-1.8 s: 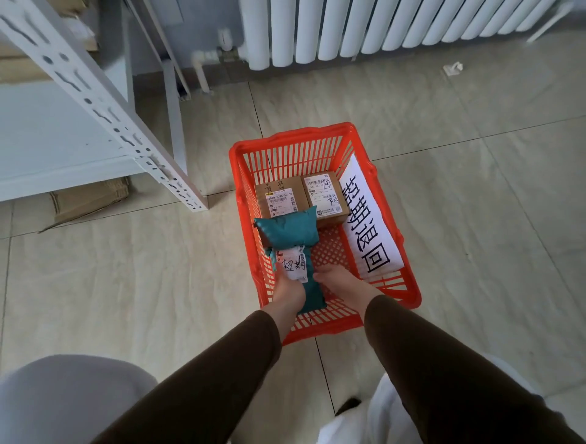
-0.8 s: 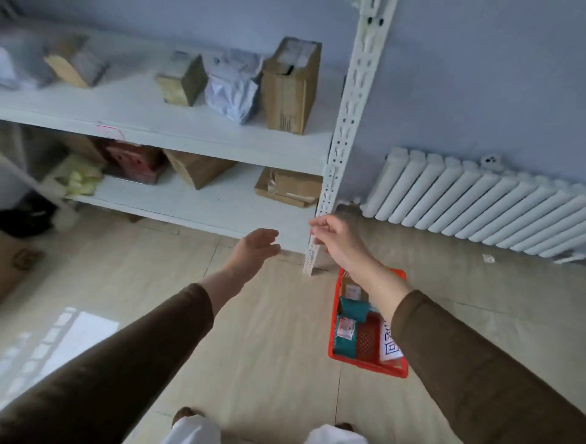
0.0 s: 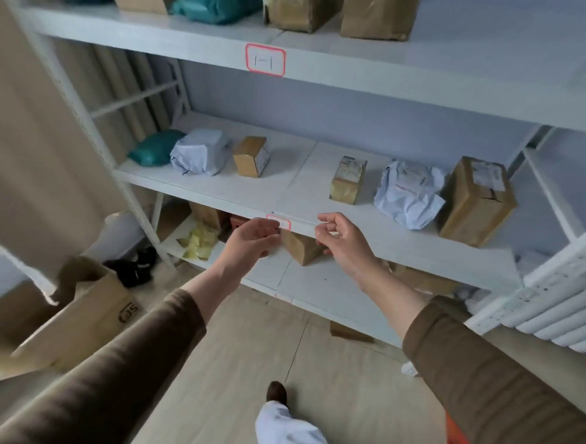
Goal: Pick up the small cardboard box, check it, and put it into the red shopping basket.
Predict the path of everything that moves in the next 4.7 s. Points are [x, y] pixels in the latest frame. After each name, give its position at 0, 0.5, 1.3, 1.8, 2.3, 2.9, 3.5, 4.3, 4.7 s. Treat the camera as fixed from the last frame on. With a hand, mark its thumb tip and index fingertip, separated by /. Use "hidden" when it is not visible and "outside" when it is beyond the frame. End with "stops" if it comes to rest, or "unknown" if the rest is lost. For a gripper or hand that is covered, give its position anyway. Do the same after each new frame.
small cardboard box: [251, 157] [251, 157] [254, 154] [230, 152] [208, 135] [215, 135] [201, 120] [268, 160] [326, 203]
left hand: [279, 240]/[280, 229] [229, 162]/[230, 158] [242, 148]/[246, 149] [196, 124]/[215, 131] [173, 114]/[189, 115] [181, 152]/[179, 109] [176, 116]/[203, 123] [237, 147]/[255, 154] [297, 190]/[310, 192]
right hand: [316, 229]/[316, 218] [256, 155]/[263, 154] [251, 145]/[258, 149] [235, 137]/[237, 143] [196, 125]/[213, 125] [187, 150]/[205, 143] [174, 121]/[206, 114] [262, 159]/[268, 170] [315, 211]/[321, 217]

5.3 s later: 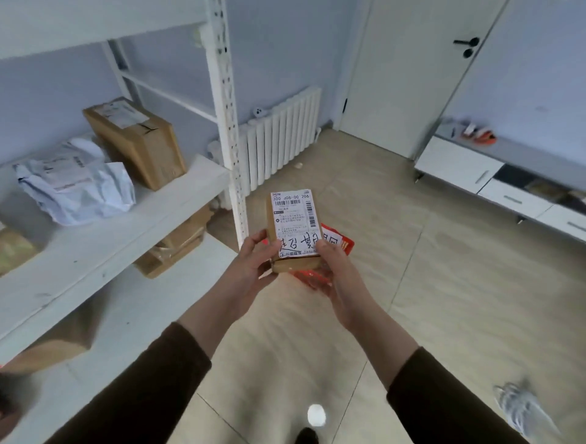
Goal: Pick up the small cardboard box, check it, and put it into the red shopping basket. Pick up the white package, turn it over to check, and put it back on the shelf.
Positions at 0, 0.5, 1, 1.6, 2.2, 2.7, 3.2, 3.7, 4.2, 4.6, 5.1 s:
small cardboard box: [295, 230] [353, 194] [354, 192] [335, 232] [323, 254] [324, 256] [325, 255] [329, 251] [329, 251] hidden hidden
left hand: [282, 242]/[277, 229] [347, 203]/[337, 198] [351, 199]/[347, 199] [337, 240]/[334, 239] [325, 259]/[322, 262] [323, 261]/[323, 261] [325, 261]/[319, 261] [319, 226]/[318, 226] [258, 225]/[261, 229] [67, 360]/[78, 357] outside
right hand: [315, 240]/[311, 236] [370, 199]/[365, 208] [360, 192]/[363, 199] [339, 229]/[337, 231] [327, 252]/[326, 253] [329, 257]/[323, 250] [328, 252]/[328, 255] [329, 208]/[325, 212] [272, 190]/[268, 195] [116, 279]/[108, 286] outside

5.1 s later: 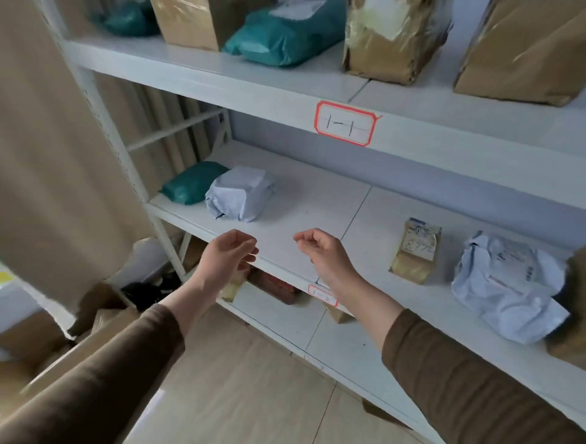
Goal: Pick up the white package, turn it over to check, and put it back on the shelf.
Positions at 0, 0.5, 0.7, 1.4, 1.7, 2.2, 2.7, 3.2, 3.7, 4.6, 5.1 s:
white plastic package: [240, 193] [240, 193] [238, 192] [216, 216] [180, 212] [106, 220] [143, 187] [128, 215] [164, 228] [190, 201] [230, 187]
left hand: [252, 243]/[255, 246] [211, 181]/[210, 178] [213, 179]/[210, 176] [190, 196]/[191, 198] [130, 196]/[156, 189] [82, 196]/[119, 216] [102, 221]/[95, 167] [99, 215]/[84, 200] [108, 256]/[119, 226] [171, 196]/[180, 200] [214, 190]/[221, 189]
right hand: [301, 243]/[294, 241] [244, 189]/[251, 188] [238, 185]/[247, 188] [207, 198]/[218, 206] [153, 215]/[184, 206] [6, 183]/[55, 177] [134, 216]/[164, 220] [109, 215]/[139, 213] [190, 241]/[197, 236] [201, 207]/[217, 220] [238, 197]/[244, 199]

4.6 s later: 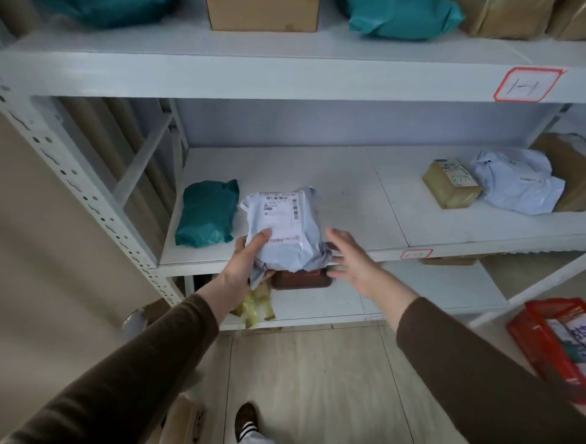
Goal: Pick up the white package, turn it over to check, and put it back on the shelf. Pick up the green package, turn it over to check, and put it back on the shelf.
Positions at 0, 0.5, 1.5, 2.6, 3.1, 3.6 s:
white plastic package: [284, 231] [282, 198] [287, 192] stops
green plastic package: [207, 213] [207, 213] [211, 221] [331, 312] [351, 347] [308, 293]
left hand: [273, 235]/[263, 236] [270, 210]/[269, 205] [200, 231]/[202, 232] [304, 344]/[332, 330] [308, 363]/[342, 361] [295, 339]/[282, 299]
right hand: [324, 229]/[325, 236] [301, 205]/[302, 205] [221, 214]/[223, 225] [415, 282]/[359, 291] [386, 361]/[366, 335] [324, 315]/[318, 290]

